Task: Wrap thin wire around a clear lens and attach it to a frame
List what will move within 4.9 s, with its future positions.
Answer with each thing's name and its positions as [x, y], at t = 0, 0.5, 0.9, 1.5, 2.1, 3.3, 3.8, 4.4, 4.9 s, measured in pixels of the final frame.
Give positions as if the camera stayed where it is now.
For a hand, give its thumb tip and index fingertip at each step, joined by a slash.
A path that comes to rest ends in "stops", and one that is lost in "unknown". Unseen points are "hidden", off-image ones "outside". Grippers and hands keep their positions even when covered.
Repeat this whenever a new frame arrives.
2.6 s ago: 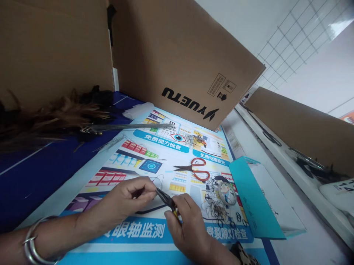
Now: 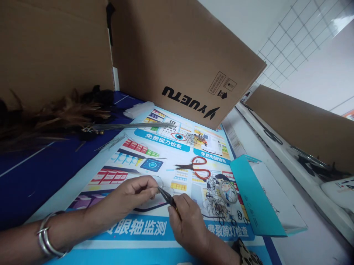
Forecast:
left hand: [160, 189]/[152, 197] [158, 189]/[152, 196] [160, 185]/[152, 192] [160, 187]/[151, 194] [161, 189]/[151, 197] [160, 185]/[153, 195] [160, 188]/[152, 196] [158, 190]/[158, 193] [160, 188]/[158, 193]
right hand: [171, 206]/[168, 205] [171, 205]/[171, 215] [172, 202]/[170, 209] [168, 207]/[169, 210] [168, 206]/[167, 205] [173, 203]/[172, 210] [171, 204]/[170, 210] [174, 200]/[177, 211] [174, 201]/[177, 211]

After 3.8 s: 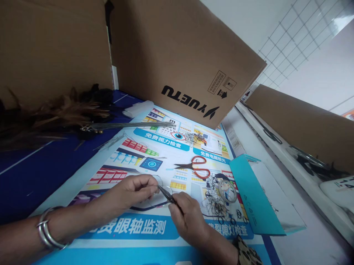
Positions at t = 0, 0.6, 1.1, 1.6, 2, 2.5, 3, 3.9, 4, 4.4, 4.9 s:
yellow-handled pliers: [172, 199] [174, 196] [174, 195] [174, 198] [175, 197] [179, 190] [179, 189] [176, 189] stops
thin wire loop: [154, 187] [154, 186] [154, 186] [153, 186] [153, 184] [151, 185] [151, 185] [153, 194] [153, 199] [149, 199] [146, 202]
left hand: [160, 187]/[152, 195] [158, 189]/[158, 193] [159, 187]/[158, 192] [159, 187]/[159, 190] [153, 172]/[150, 178] [150, 175]/[148, 179] [149, 175]/[149, 175] [151, 188]/[148, 192] [152, 191]/[148, 195] [147, 189]/[145, 192] [143, 193]/[141, 205]
right hand: [171, 204]/[169, 209] [174, 199]/[176, 210] [173, 200]/[176, 210] [172, 202]/[172, 209] [171, 203]/[171, 200] [176, 195]/[177, 187] [175, 195]/[176, 185] [175, 193]/[170, 189] [164, 199]/[163, 192] [153, 198]/[153, 200] [154, 195]/[152, 204]

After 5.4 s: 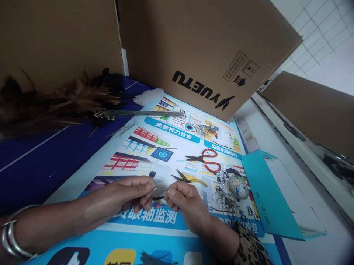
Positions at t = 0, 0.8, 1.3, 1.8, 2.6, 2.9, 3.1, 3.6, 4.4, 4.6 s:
left hand: [154, 184]/[147, 203] [153, 180]/[155, 184] [149, 179]/[153, 183] [135, 196]/[151, 182] [146, 192]/[151, 186] [149, 195]/[152, 187] [146, 195]/[151, 187] [146, 198]/[155, 184] [151, 186]/[155, 181] [153, 183]/[157, 182]
right hand: [168, 188]/[166, 200] [167, 189]/[164, 196] [165, 187]/[162, 187] [154, 208]/[163, 178] [151, 204]/[160, 180] [153, 204]/[163, 180] [160, 201]/[165, 182] [154, 209]/[163, 182] [160, 195]/[165, 184] [165, 188]/[164, 186]

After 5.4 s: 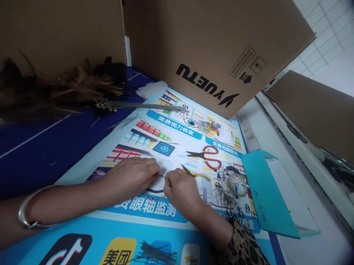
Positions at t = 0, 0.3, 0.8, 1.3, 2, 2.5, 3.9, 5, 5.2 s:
left hand: [154, 174]/[152, 177] [154, 173]/[152, 177] [156, 173]/[152, 177] [146, 190]/[160, 172] [148, 188]/[159, 175] [148, 189]/[156, 178] [135, 202]/[152, 198] [131, 202]/[151, 200] [131, 200]/[151, 196]
right hand: [170, 181]/[167, 182] [170, 181]/[168, 181] [169, 179]/[166, 182] [156, 201]/[161, 177] [152, 205]/[160, 177] [151, 204]/[160, 176] [169, 198]/[161, 198] [170, 199]/[161, 199] [170, 196]/[161, 195]

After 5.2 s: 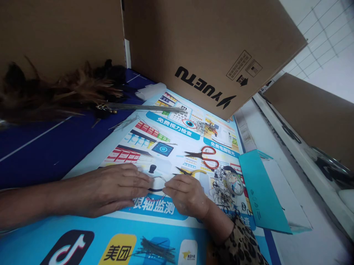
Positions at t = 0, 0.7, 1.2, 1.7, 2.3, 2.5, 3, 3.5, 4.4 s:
left hand: [131, 198]/[150, 194] [134, 201]/[153, 198] [135, 199]/[152, 198] [136, 199]/[153, 199] [137, 200]/[153, 200] [136, 202]/[152, 201] [137, 202]/[150, 204] [134, 199]/[152, 198] [136, 191]/[149, 194]
right hand: [168, 195]/[160, 193] [167, 189]/[161, 187] [170, 185]/[162, 183] [166, 177]/[167, 179] [167, 173]/[167, 177] [168, 173]/[167, 177] [168, 172]/[168, 176] [169, 174]/[165, 175] [165, 179]/[164, 176]

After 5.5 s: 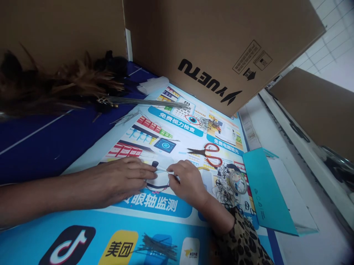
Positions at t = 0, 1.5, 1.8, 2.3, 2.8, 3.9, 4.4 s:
left hand: [138, 187]/[149, 191] [136, 187]/[151, 188] [138, 188]/[153, 189] [137, 187]/[154, 185] [137, 187]/[154, 187] [138, 182]/[152, 177] [139, 183]/[152, 179]
right hand: [172, 174]/[167, 172] [171, 175]/[162, 171] [171, 175]/[162, 170] [174, 177]/[163, 177] [173, 181]/[167, 186] [161, 193]/[167, 172] [160, 193]/[166, 173]

